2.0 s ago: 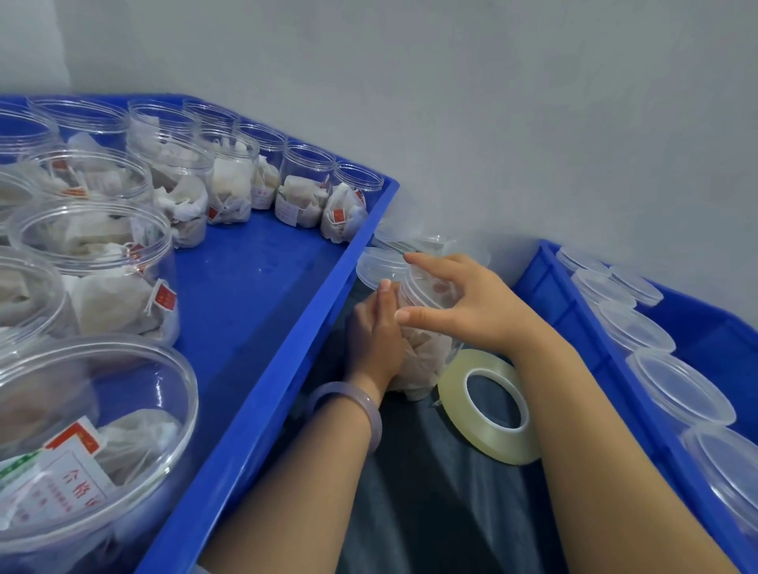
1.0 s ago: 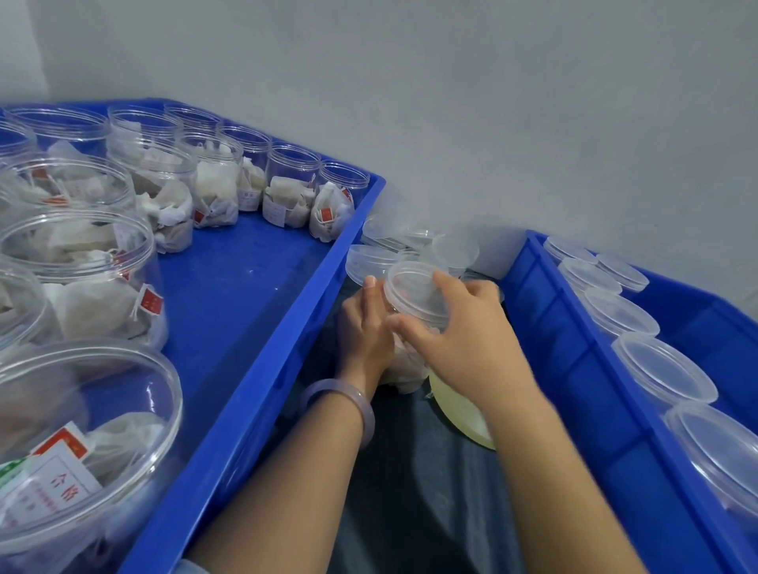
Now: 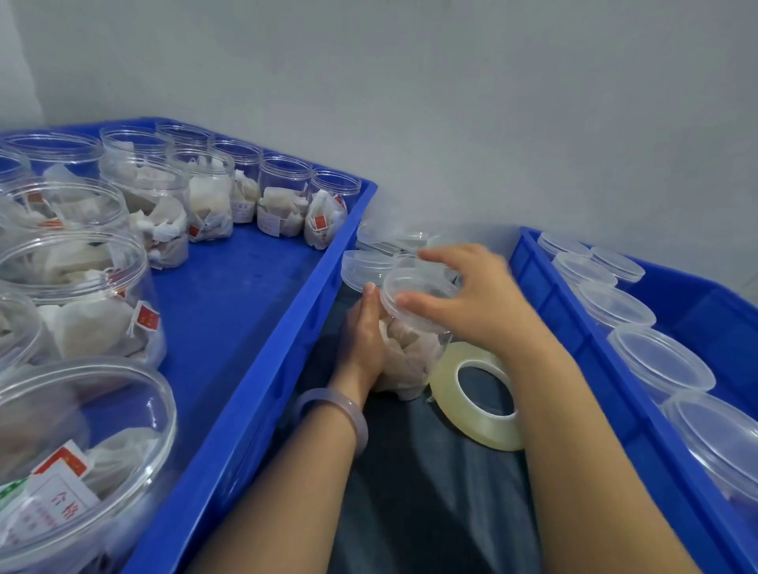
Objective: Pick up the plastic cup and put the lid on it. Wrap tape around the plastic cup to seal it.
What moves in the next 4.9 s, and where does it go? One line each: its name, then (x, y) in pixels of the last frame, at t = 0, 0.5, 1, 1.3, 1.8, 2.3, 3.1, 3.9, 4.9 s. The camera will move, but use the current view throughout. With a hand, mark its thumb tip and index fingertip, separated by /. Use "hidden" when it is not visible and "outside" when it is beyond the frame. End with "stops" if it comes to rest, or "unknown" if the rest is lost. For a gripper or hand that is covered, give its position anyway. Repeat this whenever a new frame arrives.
clear plastic cup with tea bags: (412, 341) (409, 349) (402, 338) (401, 326) (409, 319) (409, 319) (409, 319) (420, 323) (409, 323)
clear round plastic lid: (419, 295) (415, 294) (410, 288) (403, 279) (410, 279) (410, 279) (410, 279) (412, 277) (402, 280)
yellowish roll of clear tape: (483, 394) (483, 394) (483, 394) (493, 391) (506, 387) (508, 394) (516, 390) (531, 318) (495, 315)
left hand: (375, 283)/(404, 285) (372, 279)/(412, 290) (349, 291)/(379, 306) (344, 287)/(355, 301) (452, 393)/(449, 364) (430, 374)/(437, 375) (424, 352)/(435, 356) (404, 296)/(414, 279) (390, 275)/(392, 267)
right hand: (391, 297)/(408, 254) (371, 319)/(392, 264) (379, 302)/(427, 257) (436, 415)/(453, 398) (457, 390)/(470, 366) (442, 391)/(466, 351) (453, 372)/(471, 333) (470, 305)/(472, 315) (435, 302)/(435, 307)

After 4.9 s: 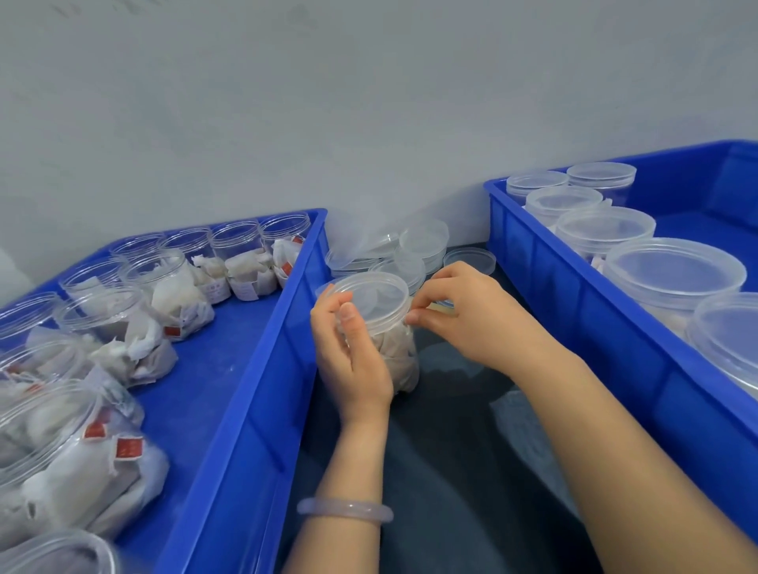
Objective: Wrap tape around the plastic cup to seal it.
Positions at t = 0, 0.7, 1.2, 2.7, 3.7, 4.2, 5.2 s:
clear plastic cup with tea bags: (386, 343) (386, 350) (395, 359) (404, 348) (398, 368) (406, 368) (400, 364)
clear round plastic lid: (371, 298) (376, 301) (379, 301) (398, 275) (396, 286) (399, 297) (393, 293)
yellowish roll of clear tape: (450, 309) (459, 316) (466, 301) (508, 321) (516, 311) (491, 330) (506, 335)
left hand: (340, 307)/(348, 294) (411, 323)/(362, 292) (400, 320)/(370, 290) (388, 280)/(372, 258) (395, 294)/(399, 270) (437, 310)/(387, 265) (434, 307)/(380, 255)
right hand: (400, 313)/(405, 317) (426, 322)/(416, 261) (414, 303)/(416, 281) (433, 280)/(417, 248) (419, 296)/(424, 275) (399, 320)/(404, 275) (407, 314)/(407, 273)

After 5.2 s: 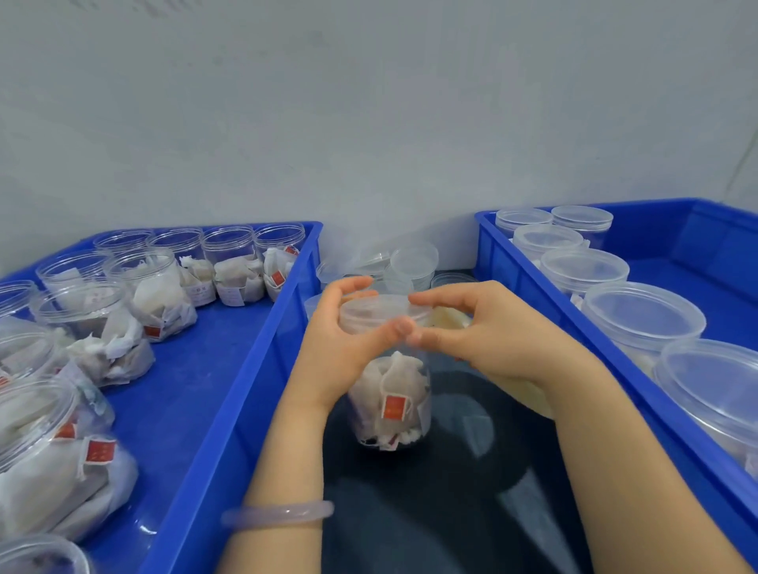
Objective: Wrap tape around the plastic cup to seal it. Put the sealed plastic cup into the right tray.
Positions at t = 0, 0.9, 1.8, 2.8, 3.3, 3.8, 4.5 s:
clear plastic cup with tea bags: (388, 381) (401, 395) (396, 395) (386, 414) (385, 419) (374, 418) (388, 418)
clear round plastic lid: (385, 311) (387, 329) (391, 329) (395, 350) (389, 346) (386, 354) hidden
yellowish roll of clear tape: (495, 361) (500, 368) (494, 382) (492, 376) (472, 383) (474, 401) (474, 387)
left hand: (427, 329)/(377, 274) (416, 358)/(381, 279) (426, 359)/(400, 285) (433, 398)/(418, 315) (429, 389)/(413, 330) (419, 404)/(416, 328) (428, 371)/(420, 338)
right hand: (400, 334)/(402, 294) (411, 351)/(403, 307) (420, 347)/(404, 303) (412, 388)/(396, 326) (423, 395)/(404, 309) (415, 394)/(416, 345) (443, 364)/(412, 347)

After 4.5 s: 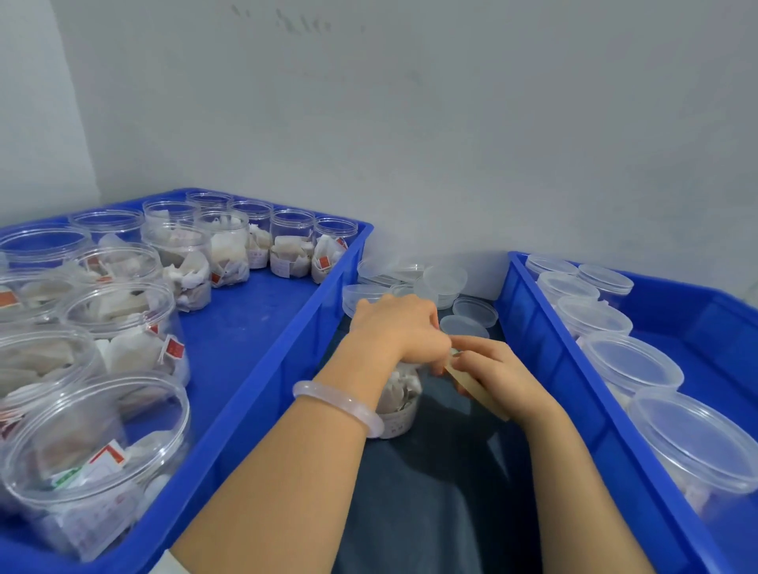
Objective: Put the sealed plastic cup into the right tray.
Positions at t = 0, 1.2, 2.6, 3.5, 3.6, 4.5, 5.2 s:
clear plastic cup with tea bags: (396, 393) (400, 364) (399, 389) (400, 391) (400, 392) (407, 398) (403, 411)
clear round plastic lid: hidden (402, 316) (399, 331) (402, 332) (402, 334) (413, 345) (411, 357)
yellowish roll of clear tape: (474, 386) (476, 404) (488, 409) stops
left hand: (440, 362)/(439, 335) (380, 262)/(369, 247) (353, 312)/(398, 323) (356, 310)/(402, 328) (357, 310)/(403, 327) (366, 321)/(407, 343) (387, 296)/(413, 306)
right hand: (453, 361)/(430, 342) (436, 376)/(448, 346) (423, 350)/(431, 343) (442, 353)/(438, 358) (444, 355)/(438, 359) (458, 282)/(432, 295) (446, 313)/(435, 305)

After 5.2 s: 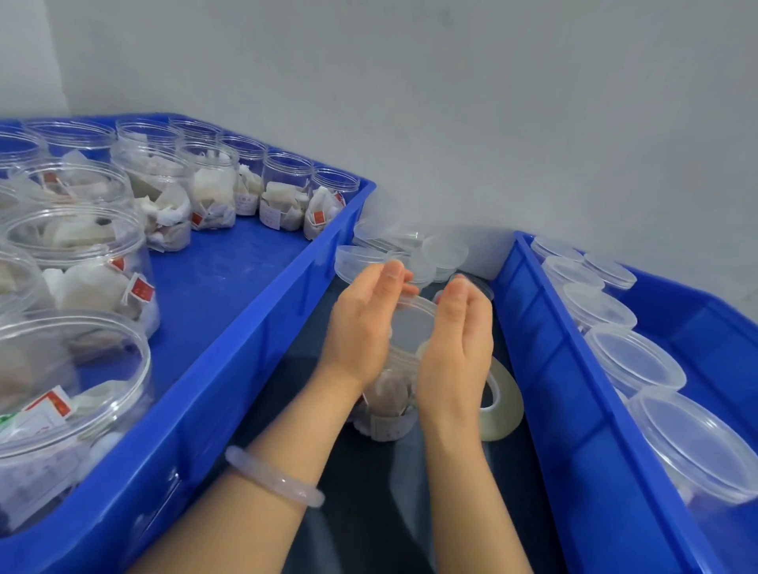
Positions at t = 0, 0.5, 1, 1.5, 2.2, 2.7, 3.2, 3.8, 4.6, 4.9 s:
clear plastic cup with tea bags: (393, 385) (407, 402) (408, 404) (430, 400) (429, 410) (428, 409) (578, 238) (698, 314) (638, 324) (637, 322)
clear round plastic lid: (410, 328) (432, 349) (434, 352) (441, 342) (439, 351) (440, 352) (613, 134) (719, 263) (642, 299) (640, 299)
left hand: (394, 257)/(418, 273) (442, 268)/(462, 285) (443, 269)/(457, 292) (426, 299)/(428, 298) (430, 289)/(432, 282) (446, 309)/(435, 284) (607, 74)/(605, 88) (741, 285)/(710, 248) (629, 298)/(618, 279) (511, 248)/(512, 202)
right hand: (457, 284)/(441, 275) (468, 298)/(470, 277) (501, 321)/(485, 305) (511, 314)/(462, 306) (478, 328)/(492, 293) (462, 329)/(463, 305) (665, 130)/(650, 104) outside/(738, 262) (651, 329)/(646, 306) (530, 254)/(543, 225)

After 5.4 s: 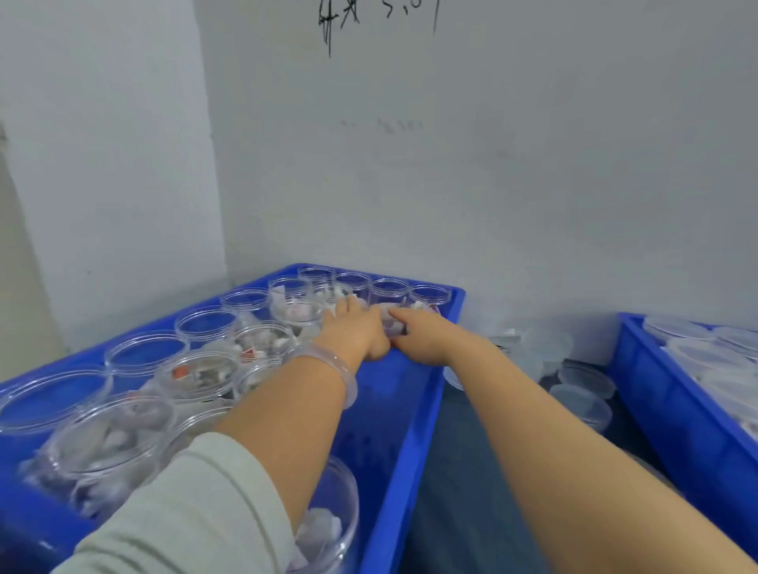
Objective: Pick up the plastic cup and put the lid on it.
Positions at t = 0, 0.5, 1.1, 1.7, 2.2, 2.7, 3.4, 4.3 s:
clear plastic cup with tea bags: (303, 325) (321, 335) (527, 325) (524, 429) (524, 426) (523, 432) (522, 435) (523, 439)
clear round plastic lid: (580, 407) (580, 407) (578, 404) (575, 400) (593, 375) (522, 378) (519, 378) (518, 383)
left hand: (381, 339)/(372, 301) (329, 341)/(327, 329) (539, 277)/(548, 273) (484, 357)/(506, 356) (480, 380)/(502, 367) (473, 380)/(508, 375) (466, 385)/(498, 409) (473, 382)/(502, 410)
right hand: (389, 336)/(387, 332) (367, 359)/(364, 325) (507, 311)/(562, 263) (559, 395)/(586, 390) (580, 374)/(589, 357) (488, 400)/(493, 360) (491, 410)/(487, 371) (486, 400)/(474, 374)

